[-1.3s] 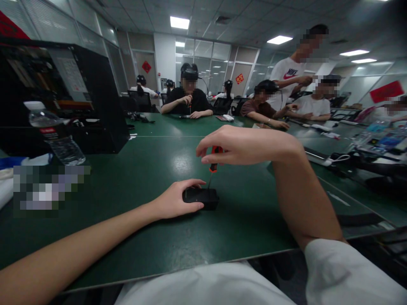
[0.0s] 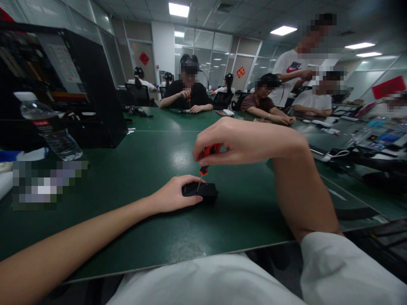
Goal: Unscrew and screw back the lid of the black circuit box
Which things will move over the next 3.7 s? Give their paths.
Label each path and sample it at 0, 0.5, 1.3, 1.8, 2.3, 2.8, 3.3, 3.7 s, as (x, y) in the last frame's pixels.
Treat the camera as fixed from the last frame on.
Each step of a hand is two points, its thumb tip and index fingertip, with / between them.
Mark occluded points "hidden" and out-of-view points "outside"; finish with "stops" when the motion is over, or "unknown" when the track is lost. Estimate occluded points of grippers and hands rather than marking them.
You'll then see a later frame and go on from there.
orange and black screwdriver: (205, 164) (204, 164) (231, 187) (218, 158) (208, 167) (204, 163) (204, 166) (203, 166)
left hand: (202, 200)/(206, 185) (201, 189)/(205, 188) (201, 186)/(203, 193) (198, 182)/(201, 189) (201, 201)/(205, 185) (201, 188)/(207, 184) (202, 186)/(205, 192) (202, 187)/(205, 193)
right hand: (202, 166)/(200, 168) (206, 168)/(196, 173) (195, 167)/(202, 158) (215, 163)/(216, 160) (207, 166)/(210, 162) (208, 165)/(201, 164) (205, 166)/(199, 166) (206, 171)/(200, 171)

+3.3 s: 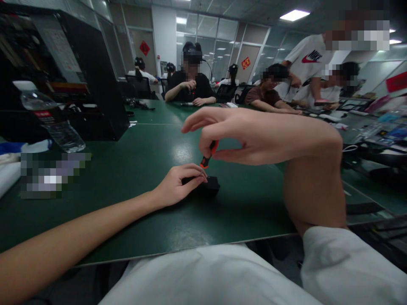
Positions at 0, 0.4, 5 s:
orange and black screwdriver: (207, 158) (206, 158) (195, 153)

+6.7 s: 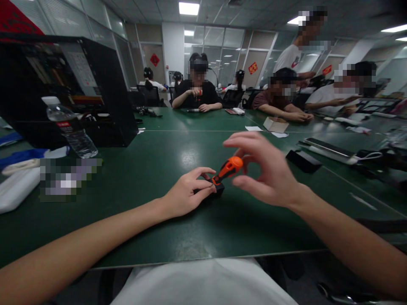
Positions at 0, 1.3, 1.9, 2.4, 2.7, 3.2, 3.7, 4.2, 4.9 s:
orange and black screwdriver: (225, 171) (242, 161) (230, 166) (229, 171) (228, 173) (225, 178) (222, 180) stops
black box base with circuit board: (212, 191) (211, 193) (211, 193) (209, 190) (209, 192) (204, 194) (207, 195) stops
flat black box lid: (213, 185) (210, 185) (210, 185) (209, 183) (210, 185) (204, 186) (207, 187) stops
left hand: (213, 189)/(216, 195) (215, 192)/(213, 182) (216, 193)/(213, 180) (214, 192)/(214, 180) (214, 192)/(214, 181) (201, 196)/(200, 182) stops

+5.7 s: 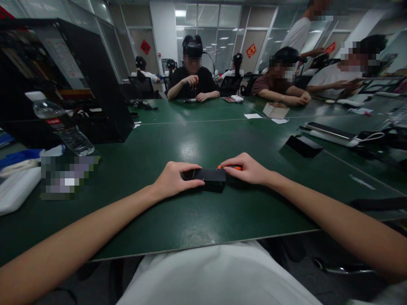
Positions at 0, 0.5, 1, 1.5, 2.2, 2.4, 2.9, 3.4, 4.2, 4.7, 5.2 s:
orange and black screwdriver: (226, 168) (221, 169) (229, 166) (225, 165) (233, 184) stops
flat black box lid: (209, 175) (209, 177) (211, 176) (211, 176) (208, 175) (208, 175) (208, 175) (208, 174) (207, 168) stops
left hand: (203, 184)/(202, 171) (204, 184)/(202, 172) (205, 184)/(203, 172) (205, 183)/(203, 172) (204, 182)/(203, 172) (204, 183)/(202, 171) (204, 182)/(202, 171) (202, 177)/(203, 171) (198, 168)/(194, 178) (197, 166)/(197, 173) (198, 166)/(196, 174)
right hand: (223, 170)/(217, 171) (222, 170)/(215, 174) (227, 169)/(224, 169) (224, 168)/(222, 164) (220, 186)/(213, 174) (220, 185)/(214, 173) (219, 183)/(213, 171) (220, 179)/(212, 172) (221, 170)/(221, 175) stops

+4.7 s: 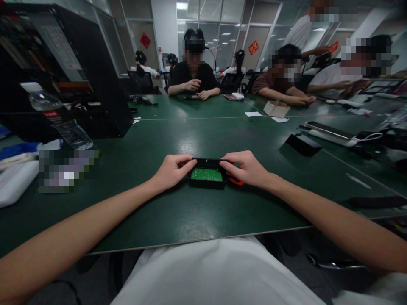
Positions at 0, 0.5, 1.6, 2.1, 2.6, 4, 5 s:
black box base with circuit board: (207, 178) (207, 178) (207, 178) (207, 178) (207, 178) (343, 170) hidden
flat black box lid: (207, 164) (207, 163) (208, 163) (208, 162) (207, 163) (205, 156) (291, 156)
left hand: (197, 162)/(197, 169) (198, 162)/(196, 170) (198, 162)/(192, 173) (195, 159)/(193, 171) (198, 163)/(196, 169) (198, 159)/(196, 156) (209, 184)/(216, 177)
right hand: (220, 164)/(220, 169) (220, 164)/(221, 170) (220, 166)/(226, 172) (220, 165)/(230, 173) (221, 168)/(222, 168) (327, 153)/(340, 154) (287, 168)/(279, 156)

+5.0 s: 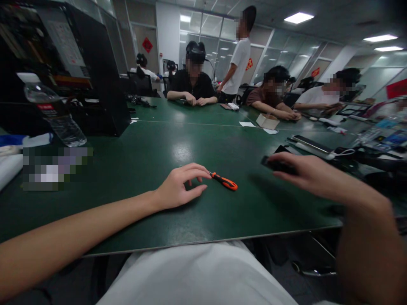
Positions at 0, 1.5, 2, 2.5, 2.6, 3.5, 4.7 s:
orange and black screwdriver: (222, 180) (222, 180) (222, 180) (222, 180) (222, 180) (222, 180) (229, 144)
closed black box: (287, 150) (287, 150) (287, 150) (287, 150) (287, 150) (222, 149) (195, 175)
left hand: (206, 187)/(212, 180) (201, 185)/(210, 188) (201, 185)/(210, 189) (201, 186)/(210, 190) (201, 186)/(210, 190) (195, 169)/(200, 160) (201, 178)/(200, 169)

